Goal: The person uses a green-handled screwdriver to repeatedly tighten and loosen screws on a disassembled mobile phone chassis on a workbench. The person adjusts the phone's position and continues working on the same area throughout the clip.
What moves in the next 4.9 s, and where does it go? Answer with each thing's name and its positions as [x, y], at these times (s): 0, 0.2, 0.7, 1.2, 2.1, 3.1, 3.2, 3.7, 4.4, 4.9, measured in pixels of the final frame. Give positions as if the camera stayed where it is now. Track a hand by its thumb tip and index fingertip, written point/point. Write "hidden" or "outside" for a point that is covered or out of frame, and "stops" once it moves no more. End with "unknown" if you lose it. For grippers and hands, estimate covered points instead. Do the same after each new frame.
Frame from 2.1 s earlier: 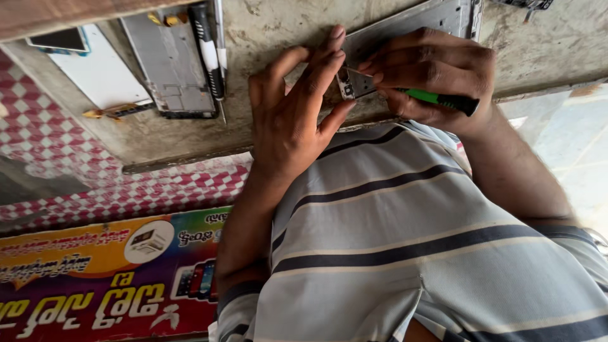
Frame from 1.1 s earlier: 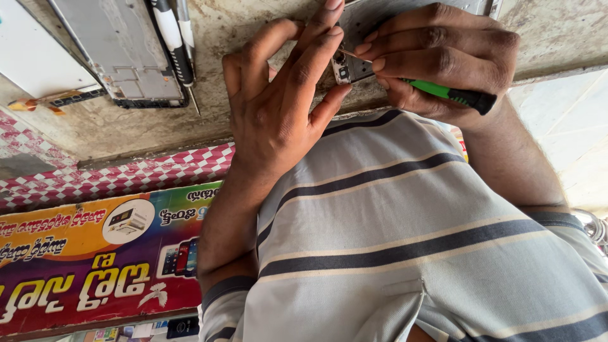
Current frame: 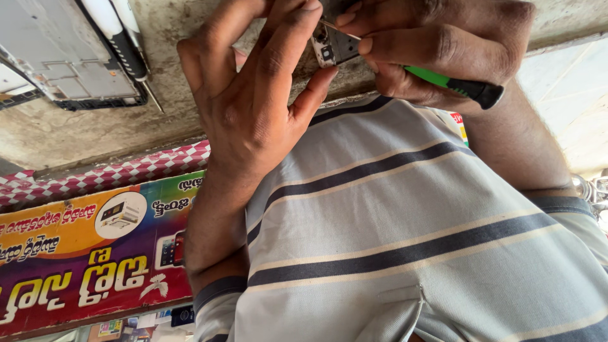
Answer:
green-handled screwdriver: [427, 76] [440, 72] [444, 68] [441, 70] [436, 68] [439, 69] [437, 70] [439, 70] [444, 67] [445, 68]
silver phone chassis with white rim: [356, 33] [355, 37] [352, 32] [353, 32] [350, 33] [350, 35] [350, 36] [350, 39] outside outside
left hand: [319, 76]/[312, 11] [321, 75]/[314, 12] [321, 73]/[314, 6] [322, 73]/[315, 4] [321, 72]/[314, 7] [321, 72]/[316, 5] [320, 72]/[315, 5] [320, 72]/[311, 8] [332, 57]/[310, 3] [335, 58]/[311, 3]
right hand: [360, 34]/[367, 41] [366, 40]/[371, 46] [374, 27]/[377, 36] [368, 35]/[374, 40] [362, 26]/[371, 35] [362, 30]/[374, 39] [363, 33]/[375, 41] [380, 17]/[375, 39] [373, 35]/[382, 36] [371, 39]/[383, 39]

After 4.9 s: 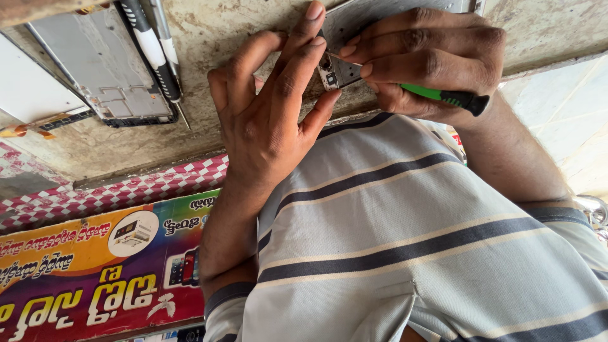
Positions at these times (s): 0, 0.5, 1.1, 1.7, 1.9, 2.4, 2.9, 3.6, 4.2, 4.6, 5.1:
green-handled screwdriver: [422, 91] [423, 92] [425, 94] [431, 99] [438, 110] [420, 98] [418, 106] [481, 82] [452, 58] [451, 61] [447, 79]
silver phone chassis with white rim: [395, 27] [394, 27] [397, 30] [400, 34] [411, 22] [401, 30] [411, 39] [434, 38] [416, 25] [416, 32] [422, 51]
left hand: [337, 83]/[315, 42] [334, 86]/[317, 43] [334, 89]/[317, 48] [327, 93]/[313, 55] [331, 96]/[313, 59] [325, 95]/[300, 54] [343, 108]/[318, 63] [347, 105]/[314, 48] [329, 104]/[309, 39] [338, 99]/[310, 49] [338, 112]/[311, 66]
right hand: [362, 69]/[372, 69] [367, 60]/[372, 65] [368, 83]/[376, 75] [377, 93]/[375, 81] [408, 122]/[381, 90] [394, 121]/[385, 100] [394, 117]/[393, 96] [410, 90]/[440, 63] [390, 39]/[403, 37] [389, 51]/[398, 46] [388, 76]/[399, 68]

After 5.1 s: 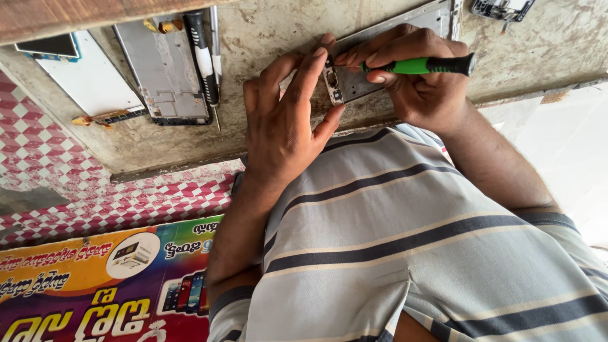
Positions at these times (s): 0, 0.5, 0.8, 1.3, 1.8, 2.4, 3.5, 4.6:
green-handled screwdriver: [409, 66] [412, 70] [413, 77] [419, 78] [413, 74] [412, 72] [451, 35] [415, 72]
silver phone chassis with white rim: [393, 50] [395, 59] [400, 63] [405, 72] [401, 71] [399, 69] [399, 52] [384, 66]
left hand: [337, 106]/[317, 56] [339, 112]/[320, 62] [344, 114]/[327, 63] [349, 120]/[333, 73] [346, 119]/[332, 73] [346, 119]/[331, 70] [347, 86]/[339, 35] [340, 113]/[330, 51]
right hand: [370, 65]/[376, 58] [370, 78]/[378, 69] [374, 82]/[384, 76] [383, 87]/[386, 74] [380, 86]/[383, 73] [377, 87]/[381, 75] [405, 44]/[405, 35] [379, 80]/[383, 64]

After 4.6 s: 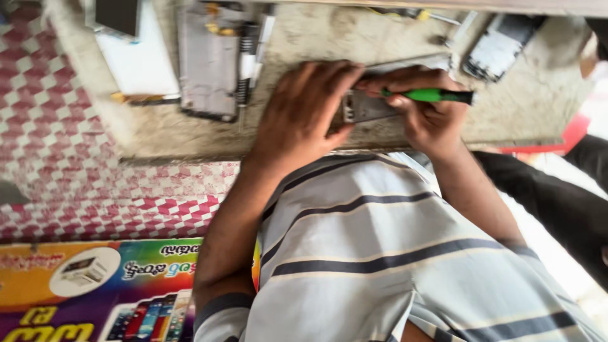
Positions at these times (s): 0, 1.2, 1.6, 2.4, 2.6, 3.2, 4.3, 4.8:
green-handled screwdriver: [424, 95] [422, 96] [423, 96] [428, 90] [425, 93] [448, 90] [443, 104] [431, 90]
silver phone chassis with white rim: [397, 87] [409, 86] [411, 84] [414, 81] [411, 82] [413, 89] [405, 98] [428, 102]
left hand: [350, 128]/[357, 65] [352, 125]/[361, 67] [352, 124]/[362, 66] [352, 122]/[363, 64] [355, 123]/[364, 64] [362, 130]/[367, 77] [359, 101]/[357, 106] [357, 96]/[347, 102]
right hand: [392, 98]/[397, 86] [390, 98]/[397, 90] [392, 98]/[399, 89] [396, 96]/[402, 86] [392, 98]/[397, 89] [417, 96]/[421, 77] [418, 103]/[420, 90] [410, 101]/[411, 94]

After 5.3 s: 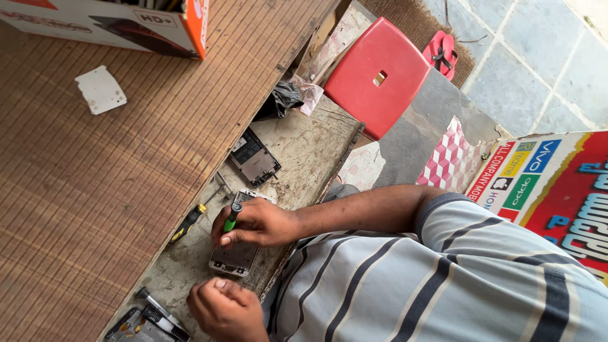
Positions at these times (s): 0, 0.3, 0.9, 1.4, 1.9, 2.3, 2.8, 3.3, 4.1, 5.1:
green-handled screwdriver: [229, 224] [233, 231] [269, 244] [299, 234] [275, 254] [274, 246] [267, 248] [265, 245] [260, 244] [265, 246]
silver phone chassis with white rim: [239, 237] [243, 240] [247, 249] [247, 249] [242, 251] [241, 246] [232, 248] [226, 246] [222, 247] [228, 247]
left hand: [218, 278]/[221, 286] [194, 298]/[194, 315] [218, 303]/[193, 310] [275, 269]/[213, 270] [271, 267]/[217, 268] [268, 266]/[216, 264] [264, 269]/[213, 267] [259, 268]/[211, 264] [255, 274]/[209, 263] [262, 267]/[211, 266]
right hand: [226, 247]/[220, 241] [230, 253]/[227, 246] [265, 256]/[255, 250] [282, 242]/[280, 240] [262, 265]/[252, 264] [259, 257]/[253, 256] [252, 257]/[245, 260] [247, 252]/[244, 253] [246, 259]/[241, 252] [248, 257]/[243, 257]

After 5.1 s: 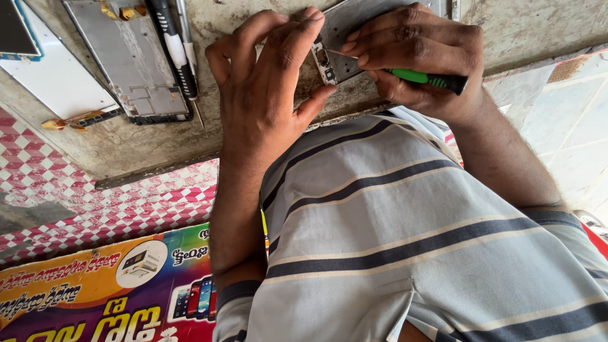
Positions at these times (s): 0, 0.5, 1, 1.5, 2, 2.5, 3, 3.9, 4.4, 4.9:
silver phone chassis with white rim: [385, 26] [384, 25] [384, 25] [385, 25] [385, 26] [386, 22] [384, 9] [383, 13] stops
left hand: [332, 89]/[311, 27] [331, 88]/[311, 25] [331, 89]/[311, 24] [331, 91]/[312, 23] [332, 91]/[312, 23] [331, 91]/[312, 20] [330, 85]/[311, 11] [329, 86]/[310, 16] stops

